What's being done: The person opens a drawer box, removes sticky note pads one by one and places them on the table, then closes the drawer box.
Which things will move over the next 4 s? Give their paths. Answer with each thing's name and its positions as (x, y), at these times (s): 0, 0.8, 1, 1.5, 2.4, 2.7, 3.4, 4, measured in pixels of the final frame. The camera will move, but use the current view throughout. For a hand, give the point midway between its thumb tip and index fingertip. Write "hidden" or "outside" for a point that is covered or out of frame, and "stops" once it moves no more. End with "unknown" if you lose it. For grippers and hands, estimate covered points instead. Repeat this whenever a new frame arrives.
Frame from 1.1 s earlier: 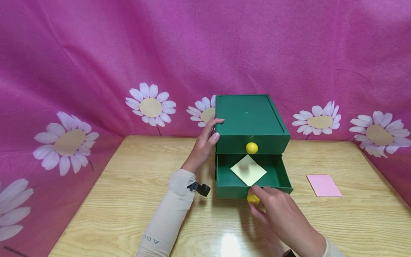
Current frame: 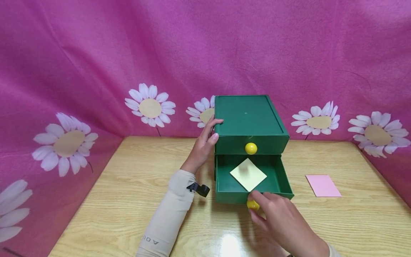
right hand: (248, 207) (252, 209) (252, 210) (252, 211) (252, 210) (253, 209) (258, 199) (257, 188)

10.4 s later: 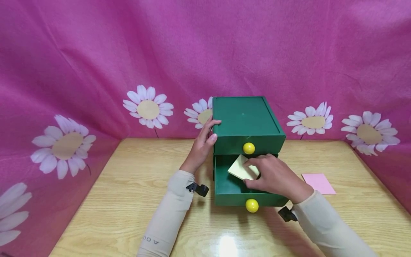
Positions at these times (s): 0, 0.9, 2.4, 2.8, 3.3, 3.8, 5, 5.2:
yellow sticky note pad: (244, 169) (247, 169) (266, 175) (273, 176) (284, 177) (293, 175) (301, 170) (300, 169)
right hand: (245, 172) (249, 173) (268, 179) (275, 180) (285, 181) (293, 181) (298, 172) (297, 171)

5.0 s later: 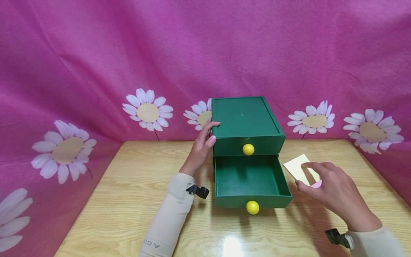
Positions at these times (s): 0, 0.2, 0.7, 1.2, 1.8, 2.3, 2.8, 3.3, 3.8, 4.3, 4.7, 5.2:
yellow sticky note pad: (302, 170) (301, 170) (299, 172) (295, 177) (294, 179) (295, 182) stops
right hand: (299, 172) (298, 171) (295, 173) (294, 177) (295, 186) (294, 189) (293, 191) (296, 193) (297, 197) (295, 197) (296, 195) (296, 193)

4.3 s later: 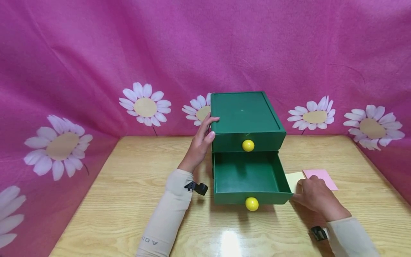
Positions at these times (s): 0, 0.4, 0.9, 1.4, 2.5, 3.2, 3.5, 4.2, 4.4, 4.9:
right hand: (295, 194) (295, 191) (295, 190) (295, 189) (290, 174) (290, 175) (288, 177) (279, 189) (275, 193) (267, 202)

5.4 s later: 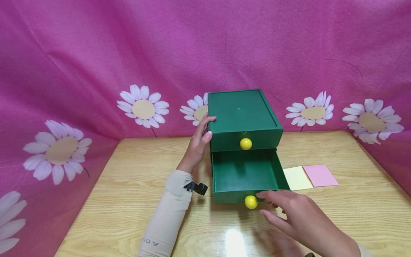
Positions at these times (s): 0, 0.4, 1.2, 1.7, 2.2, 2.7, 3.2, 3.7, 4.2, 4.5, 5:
green plastic drawer with yellow knob: (250, 181) (250, 181) (250, 181) (250, 181) (250, 180) (249, 179) (249, 177) (248, 174) (247, 170) (247, 168) (246, 164)
right hand: (258, 204) (253, 203) (247, 206) (246, 206) (246, 205) (246, 203) (245, 200) (245, 194) (244, 188) (243, 183) (241, 177)

